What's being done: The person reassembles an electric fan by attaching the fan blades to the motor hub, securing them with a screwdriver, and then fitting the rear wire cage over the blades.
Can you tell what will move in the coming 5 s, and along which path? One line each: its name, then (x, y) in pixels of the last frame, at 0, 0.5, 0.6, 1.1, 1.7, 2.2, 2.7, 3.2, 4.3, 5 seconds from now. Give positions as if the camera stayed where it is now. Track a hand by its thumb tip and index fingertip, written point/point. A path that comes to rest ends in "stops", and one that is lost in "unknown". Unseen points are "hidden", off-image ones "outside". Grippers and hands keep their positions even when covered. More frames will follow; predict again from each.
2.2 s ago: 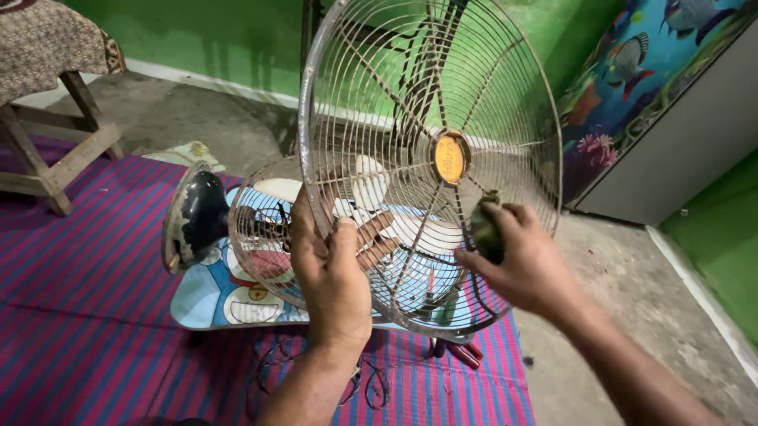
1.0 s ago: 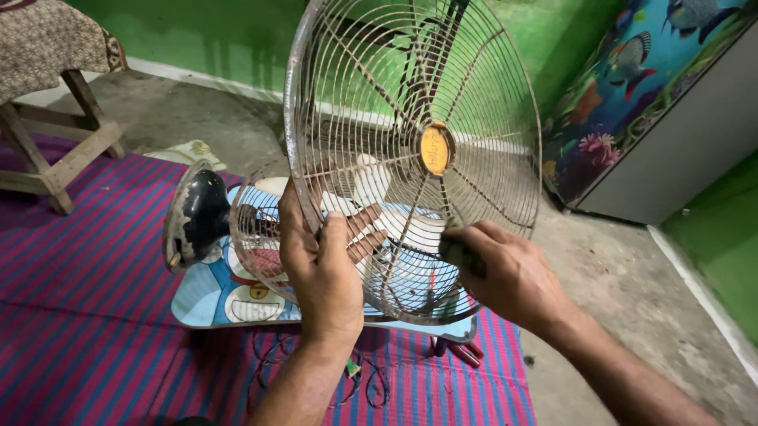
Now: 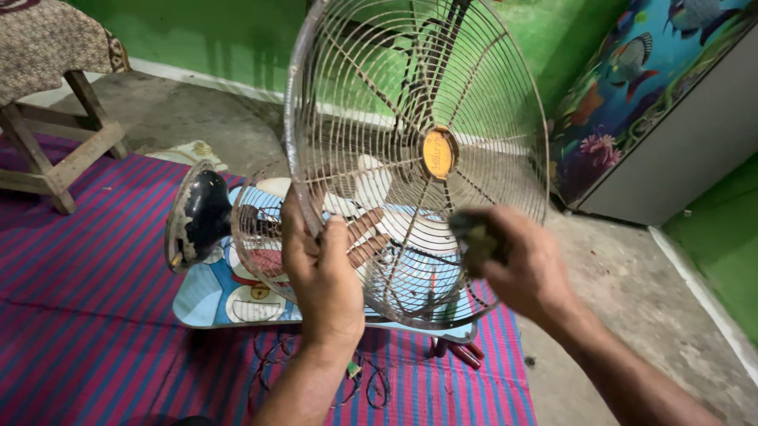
round wire fan grille with orange badge: (424, 153) (422, 154) (423, 151) (418, 152) (428, 159) (429, 151) (433, 142) (402, 137) (414, 164) (426, 164)
dark green cleaning rag: (476, 240) (452, 279) (465, 260) (429, 275) (403, 107) (374, 222) (368, 55) (357, 93) (367, 87) (417, 28)
left hand: (336, 218)/(306, 167) (336, 224)/(307, 172) (334, 226)/(307, 175) (332, 219)/(305, 170) (323, 197)/(319, 167) (314, 194)/(305, 167) (315, 183)/(304, 156) (285, 179)/(280, 153) (305, 195)/(305, 170) (320, 201)/(316, 169)
right hand: (468, 247)/(457, 221) (442, 294)/(428, 263) (454, 276)/(443, 239) (438, 292)/(420, 242) (413, 133)/(400, 81) (371, 231)/(345, 203) (354, 78)/(370, 16) (365, 106)/(369, 44) (358, 90)/(358, 68) (411, 57)/(415, 12)

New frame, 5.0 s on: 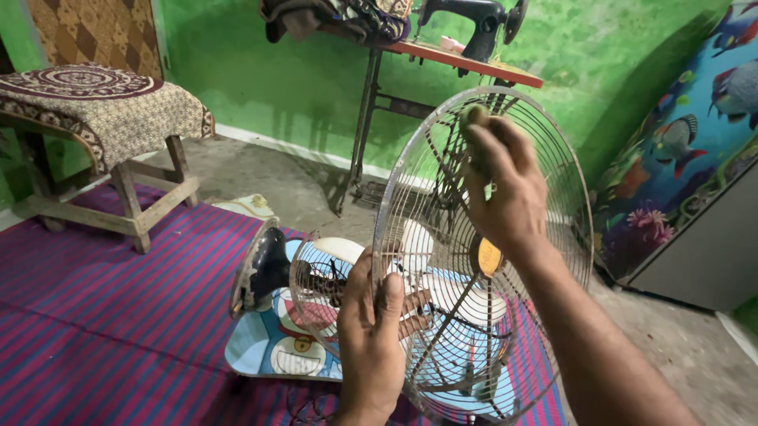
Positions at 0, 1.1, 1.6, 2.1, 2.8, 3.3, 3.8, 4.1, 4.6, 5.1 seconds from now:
round wire fan grille with orange badge: (483, 254) (462, 239) (443, 229) (459, 235) (471, 237) (465, 239) (470, 238) (467, 241) (477, 236) (459, 228)
dark green cleaning rag: (476, 142) (552, 185) (527, 243) (528, 196) (538, 194) (514, 264) (558, 209) (537, 247) (558, 216) (537, 264)
left hand: (392, 280)/(387, 250) (368, 277)/(362, 248) (349, 275)/(340, 243) (365, 282)/(359, 248) (381, 281)/(376, 256) (376, 281)/(364, 250) (382, 282)/(375, 252) (384, 283)/(374, 252) (385, 284)/(378, 254) (376, 285)/(364, 251)
right hand: (470, 163)/(475, 131) (540, 201)/(547, 171) (521, 252)/(535, 249) (529, 211)/(531, 175) (533, 211)/(532, 183) (509, 283)/(506, 263) (550, 227)/(553, 195) (537, 261)/(533, 245) (552, 235)/(558, 198) (538, 273)/(531, 257)

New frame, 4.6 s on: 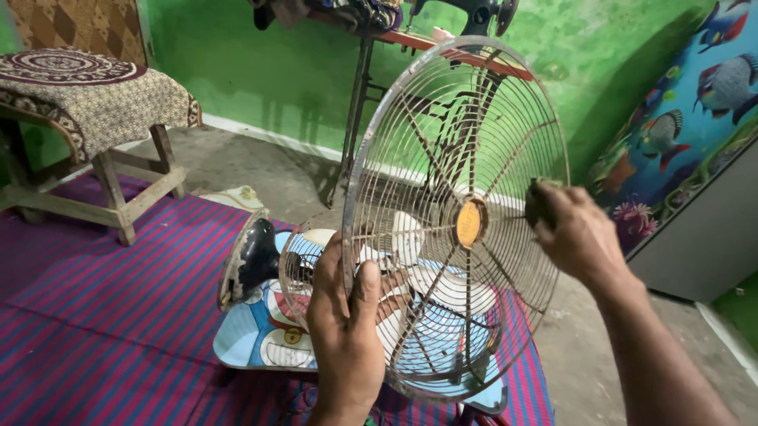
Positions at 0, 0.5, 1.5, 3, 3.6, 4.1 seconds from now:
round wire fan grille with orange badge: (459, 221) (443, 214) (452, 200) (450, 225) (474, 232) (462, 224)
dark green cleaning rag: (541, 205) (520, 252) (525, 269) (454, 210) (507, 147) (515, 145)
left hand: (368, 270)/(362, 240) (359, 270)/(348, 237) (367, 262)/(346, 223) (366, 270)/(352, 236) (385, 279)/(375, 247) (378, 261)/(363, 223)
right hand: (535, 223)/(541, 187) (521, 261)/(515, 245) (522, 263)/(534, 261) (475, 221)/(462, 194) (511, 148)/(524, 106) (523, 147)/(531, 108)

